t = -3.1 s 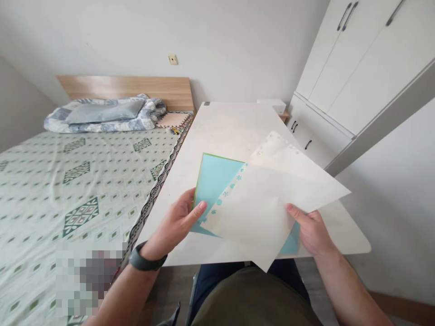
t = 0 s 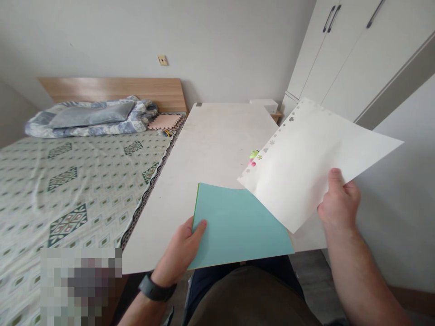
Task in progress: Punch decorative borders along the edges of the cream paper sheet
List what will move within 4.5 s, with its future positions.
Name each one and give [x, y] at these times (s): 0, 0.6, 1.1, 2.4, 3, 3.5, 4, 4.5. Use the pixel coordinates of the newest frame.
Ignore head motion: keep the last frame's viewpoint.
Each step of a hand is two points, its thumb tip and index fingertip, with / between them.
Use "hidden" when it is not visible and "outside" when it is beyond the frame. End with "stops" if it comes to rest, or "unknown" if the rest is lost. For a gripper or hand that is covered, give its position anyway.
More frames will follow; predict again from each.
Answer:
cream paper sheet with punched border: hidden [309, 166] [308, 166] [281, 188] [246, 212] [241, 210] [239, 210] [238, 208]
teal and green paper stack: [239, 225] [233, 221] [241, 221] [282, 221] stops
left hand: [210, 219]/[212, 216] [205, 219]/[207, 214] [212, 217]/[214, 213] [205, 213]/[200, 211] [225, 174]/[221, 185] stops

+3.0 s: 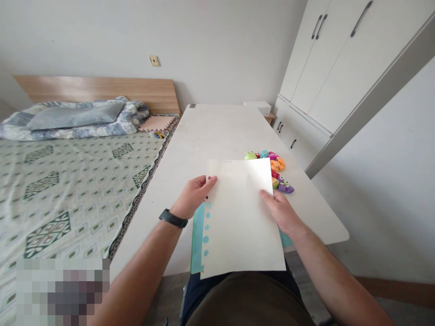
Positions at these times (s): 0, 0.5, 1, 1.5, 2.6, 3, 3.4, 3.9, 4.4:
cream paper sheet with punched border: [240, 216] [235, 214] stops
right hand: [261, 191]/[254, 189] [264, 179]/[263, 178] [276, 155]/[276, 154] [270, 160]/[270, 158] [267, 165]/[268, 163] [264, 169]/[266, 166] [263, 173]/[263, 170] stops

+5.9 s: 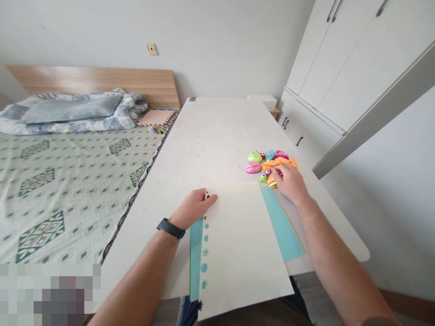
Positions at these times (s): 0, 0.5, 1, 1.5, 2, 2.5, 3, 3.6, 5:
cream paper sheet with punched border: [241, 240] [237, 244] [238, 256] [240, 263] [241, 263] [291, 285] [245, 246] [243, 249] [246, 231]
teal and green paper stack: [283, 225] [283, 225] [283, 225] [283, 225] [283, 225] [283, 225] [283, 225] [235, 213] [244, 304]
left hand: [221, 198]/[215, 205] [221, 203]/[214, 205] [216, 218]/[210, 206] [209, 246]/[205, 236] [195, 248]/[190, 235] [197, 239]/[193, 230] [200, 234]/[197, 243] [210, 235]/[206, 229] [191, 248]/[195, 230]
right hand: [274, 170]/[274, 174] [279, 169]/[276, 169] [265, 250]/[259, 228] outside/[264, 267] [301, 309]/[265, 283] outside outside/[217, 278] [277, 249]/[277, 231] [304, 226]/[298, 205]

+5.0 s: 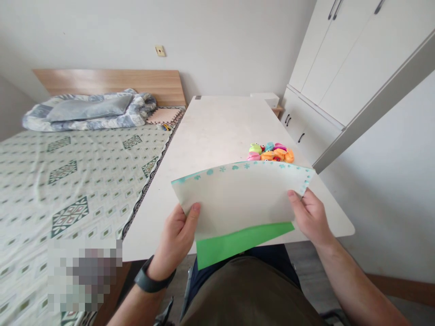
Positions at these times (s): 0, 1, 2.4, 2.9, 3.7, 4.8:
cream paper sheet with punched border: [243, 197] [239, 220] [237, 223] [235, 200] [240, 188] [241, 193]
teal and green paper stack: [239, 241] [203, 270] [185, 250] [237, 168] [233, 169] [234, 166]
left hand: [200, 205]/[202, 198] [210, 207]/[204, 204] [204, 204]/[199, 205] [188, 200]/[187, 185] [192, 192]/[196, 180] [191, 196]/[195, 186]
right hand: [289, 194]/[286, 180] [272, 202]/[269, 196] [269, 203]/[264, 199] [285, 183]/[281, 179] [287, 186]/[285, 174] [289, 191]/[286, 178]

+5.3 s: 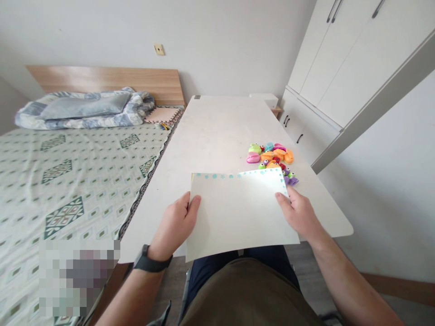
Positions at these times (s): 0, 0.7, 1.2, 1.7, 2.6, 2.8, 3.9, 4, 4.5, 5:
small purple frog punch: [293, 180] [293, 180] hidden hidden hidden hidden [282, 163] [280, 163] [291, 176] [291, 176]
light orange frog punch: [273, 165] [273, 165] [273, 165] [265, 159] [262, 161] [262, 159] stops
left hand: [201, 198]/[193, 212] [206, 198]/[201, 193] [222, 172]/[218, 167] [218, 168]/[216, 163] stops
right hand: [277, 194]/[278, 199] [276, 195]/[280, 186] [271, 172]/[278, 159] [265, 161]/[268, 158] [262, 169]/[262, 158] [261, 164]/[262, 156] [272, 166]/[280, 159] [270, 166]/[279, 157] [272, 153]/[268, 152] [273, 155]/[271, 157]

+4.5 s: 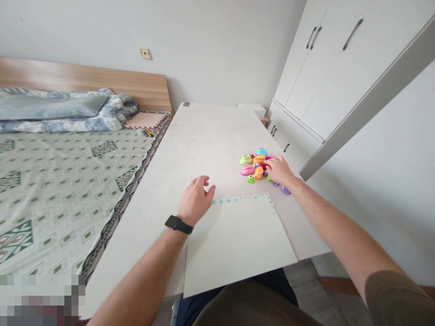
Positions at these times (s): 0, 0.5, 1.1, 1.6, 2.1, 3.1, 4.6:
small green frog punch: [251, 179] [251, 179] [251, 179] [251, 179] [251, 179] [251, 178] [258, 192]
small purple frog punch: [276, 184] [276, 184] [276, 184] [276, 184] [275, 174] stops
small purple frog punch: [286, 190] [286, 190] [286, 190] [288, 186] [280, 176] stops
left hand: [213, 186]/[211, 180] [213, 186]/[211, 180] [213, 186]/[211, 181] [213, 187]/[211, 180] [214, 187]/[211, 181] [214, 187]/[212, 182] [202, 198]/[199, 202]
right hand: [267, 166]/[263, 165] [268, 168]/[265, 170] [267, 167]/[266, 166] [278, 186]/[284, 178] [274, 177]/[279, 172] [250, 180]/[253, 180] [258, 195]/[260, 191]

